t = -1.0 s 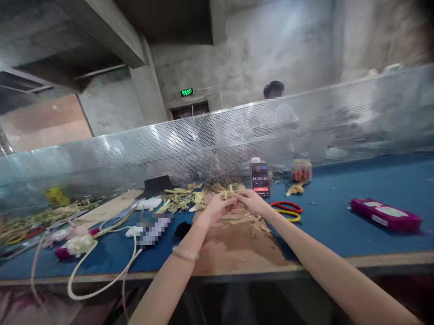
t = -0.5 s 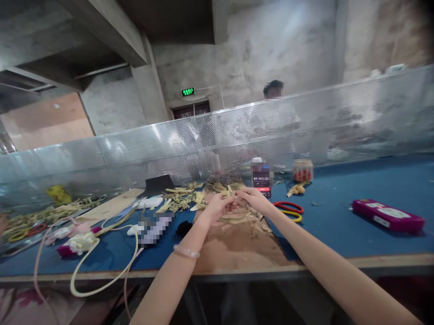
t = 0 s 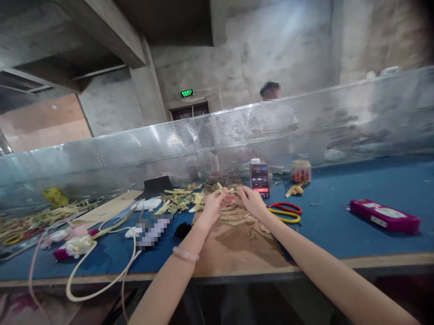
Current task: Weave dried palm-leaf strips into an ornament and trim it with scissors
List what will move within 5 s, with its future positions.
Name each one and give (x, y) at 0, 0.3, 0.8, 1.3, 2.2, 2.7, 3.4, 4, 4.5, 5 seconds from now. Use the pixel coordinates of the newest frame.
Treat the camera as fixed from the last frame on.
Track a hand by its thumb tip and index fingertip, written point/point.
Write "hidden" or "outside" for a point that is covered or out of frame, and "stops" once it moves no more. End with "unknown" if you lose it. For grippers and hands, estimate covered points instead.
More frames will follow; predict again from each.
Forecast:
woven palm-leaf ornament: (224, 190) (224, 191) (224, 190) (223, 190) (229, 194) (234, 197) (234, 196) (233, 195) stops
left hand: (229, 192)/(229, 191) (230, 192)/(231, 189) (230, 192)/(230, 190) (227, 190)/(228, 189) (233, 195)/(234, 190) (241, 203)/(243, 196) (232, 192)/(231, 200) (229, 191)/(230, 199) (241, 202)/(241, 191) (235, 197)/(235, 191)
right hand: (238, 191)/(239, 199) (228, 200)/(230, 208) (229, 201)/(231, 208) (230, 202)/(232, 208) (236, 191)/(238, 198) (234, 197)/(234, 203) (234, 194)/(234, 201) (235, 195)/(237, 203) (235, 195)/(234, 204) (235, 192)/(238, 202)

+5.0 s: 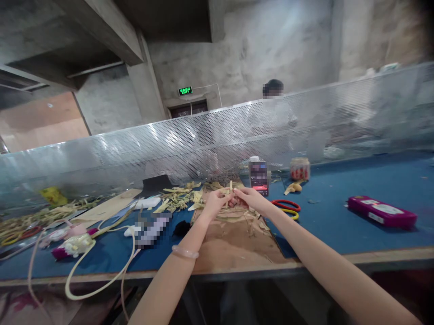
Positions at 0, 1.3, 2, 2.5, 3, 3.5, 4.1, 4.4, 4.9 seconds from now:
left hand: (233, 195)/(234, 189) (232, 194)/(235, 189) (230, 187)/(235, 190) (227, 186)/(232, 190) (225, 186)/(230, 190) (221, 187)/(226, 190) (233, 192)/(232, 186) (234, 193)/(233, 189) (238, 196)/(238, 192)
right hand: (234, 190)/(237, 200) (235, 187)/(239, 196) (235, 186)/(242, 194) (234, 188)/(239, 197) (233, 191)/(238, 199) (233, 192)/(237, 200) (234, 188)/(239, 196) (235, 186)/(236, 193) (237, 186)/(241, 192)

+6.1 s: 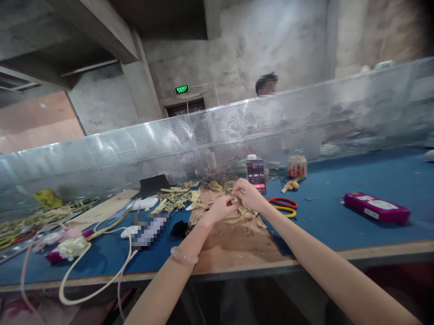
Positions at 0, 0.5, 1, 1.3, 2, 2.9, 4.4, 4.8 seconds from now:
woven palm-leaf ornament: (233, 196) (234, 193) (226, 190) (228, 192) (228, 189) (226, 189) (229, 190) (230, 189)
left hand: (240, 203)/(239, 207) (238, 197)/(238, 205) (226, 188)/(226, 193) (229, 189)/(229, 195) (230, 190)/(228, 197) (228, 189)/(227, 195) (232, 192)/(229, 199) (233, 193)/(231, 199)
right hand: (234, 192)/(235, 195) (234, 187)/(235, 191) (229, 192)/(235, 197) (229, 195)/(234, 201) (232, 192)/(235, 200) (232, 194)/(233, 202) (236, 185)/(240, 192) (235, 184)/(233, 185)

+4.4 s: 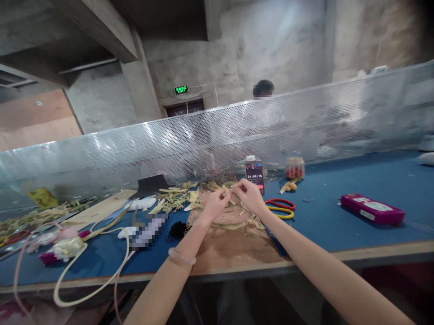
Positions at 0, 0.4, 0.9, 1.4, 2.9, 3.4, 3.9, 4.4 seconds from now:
left hand: (231, 193)/(228, 200) (231, 194)/(230, 200) (235, 196)/(235, 201) (234, 196)/(238, 202) (226, 191)/(225, 200) (224, 189)/(224, 199) (224, 186)/(227, 191) (227, 187)/(230, 191)
right hand: (234, 186)/(238, 193) (234, 185)/(232, 186) (229, 188)/(227, 192) (230, 189)/(229, 191) (227, 197)/(224, 185) (229, 196)/(223, 185) (228, 193)/(223, 184) (232, 185)/(228, 188)

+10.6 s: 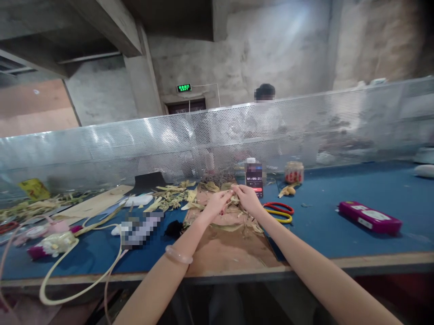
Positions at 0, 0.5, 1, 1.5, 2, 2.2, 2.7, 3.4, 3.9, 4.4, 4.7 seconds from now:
woven palm-leaf ornament: (232, 194) (231, 195) (222, 193) (205, 188) (193, 188) (196, 187) (193, 194) hidden hidden hidden hidden
long dried palm-leaf strips: (231, 227) (231, 227) (231, 227) (230, 219) (238, 194) (242, 181) (245, 186) (240, 196) stops
pale palm-leaf strip: hidden hidden hidden hidden hidden hidden (191, 195) (189, 183) (194, 193) (193, 194) (189, 189)
left hand: (232, 191)/(229, 202) (229, 191)/(226, 201) (221, 190)/(219, 200) (208, 183)/(209, 189) (185, 177)/(195, 183) (198, 185)/(199, 190) (194, 203)/(195, 203) (192, 189)/(190, 191) (205, 200)/(209, 194) (201, 199)/(206, 198) (199, 193)/(202, 195)
right hand: (233, 186)/(236, 195) (233, 187)/(236, 196) (231, 192)/(234, 190) (232, 220)/(231, 221) (237, 192)/(239, 193) (246, 182)/(247, 185) (247, 185)/(244, 187) (242, 194)/(243, 199) stops

